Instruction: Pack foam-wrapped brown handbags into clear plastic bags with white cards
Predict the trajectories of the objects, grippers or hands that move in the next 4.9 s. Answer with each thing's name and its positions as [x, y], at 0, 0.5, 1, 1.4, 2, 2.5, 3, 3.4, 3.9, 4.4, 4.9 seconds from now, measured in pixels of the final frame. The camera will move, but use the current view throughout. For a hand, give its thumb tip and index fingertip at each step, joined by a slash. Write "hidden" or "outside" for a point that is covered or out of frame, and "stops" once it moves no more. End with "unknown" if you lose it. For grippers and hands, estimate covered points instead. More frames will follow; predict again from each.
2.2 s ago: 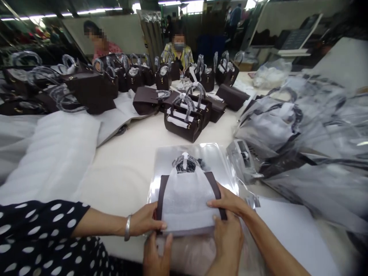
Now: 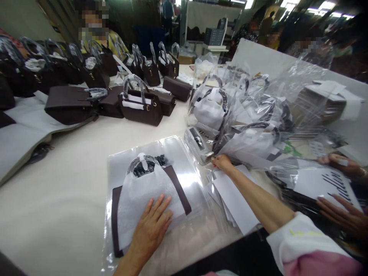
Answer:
foam-wrapped brown handbag: [148, 204] [147, 203] [147, 205] [148, 204] [149, 202] [146, 205] [148, 207] [146, 211] [152, 202] [153, 199] [152, 202]
piece of clear tape: [210, 159] [173, 218] [170, 224] [170, 221] [181, 223] hidden hidden hidden hidden hidden hidden
left hand: [170, 218]/[172, 216] [168, 222]/[170, 211] [167, 222]/[169, 209] [167, 222]/[173, 214] [174, 222]/[176, 213] [172, 223]/[176, 211] [132, 248]/[101, 246] [118, 253]/[119, 248] [122, 236]/[126, 236] [126, 241]/[127, 235] [130, 236]/[126, 230]
right hand: [212, 157]/[213, 162] [177, 218]/[178, 224] [173, 220]/[174, 228] [173, 221]/[174, 226] [180, 224]/[188, 226] [179, 219]/[175, 211] [155, 247]/[147, 242] [137, 237]/[120, 235] [146, 236]/[129, 240] [145, 243]/[132, 241] [212, 150]/[211, 148]

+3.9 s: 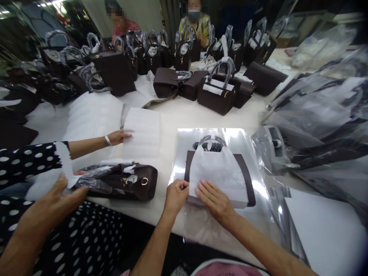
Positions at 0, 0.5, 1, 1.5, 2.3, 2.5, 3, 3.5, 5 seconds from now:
foam-wrapped brown handbag: [219, 176] [216, 174] [209, 176] [209, 175] [213, 173] stops
piece of clear tape: hidden hidden hidden [291, 152] [263, 177] [253, 185] [194, 194] [193, 197] hidden
left hand: [190, 187]/[191, 189] [194, 191]/[192, 188] [197, 190]/[190, 185] [197, 190]/[190, 184] [193, 190]/[189, 184] [192, 190]/[186, 175] [190, 191]/[186, 177] [190, 192]/[197, 188] [191, 192]/[197, 187]
right hand: [208, 199]/[196, 192] [205, 202]/[196, 195] [306, 157]/[302, 155] [296, 147]/[292, 151] unknown

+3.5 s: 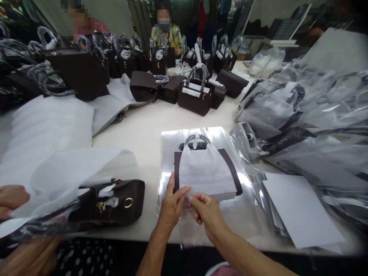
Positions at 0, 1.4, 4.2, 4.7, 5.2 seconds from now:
foam-wrapped brown handbag: [205, 172] [204, 173] hidden [221, 156] [221, 156]
left hand: [183, 194]/[189, 188] [184, 194]/[189, 188] [218, 232]/[215, 207] [188, 209]/[187, 197] [191, 225]/[188, 212]
right hand: [189, 197]/[190, 200] [192, 213]/[185, 205] unknown

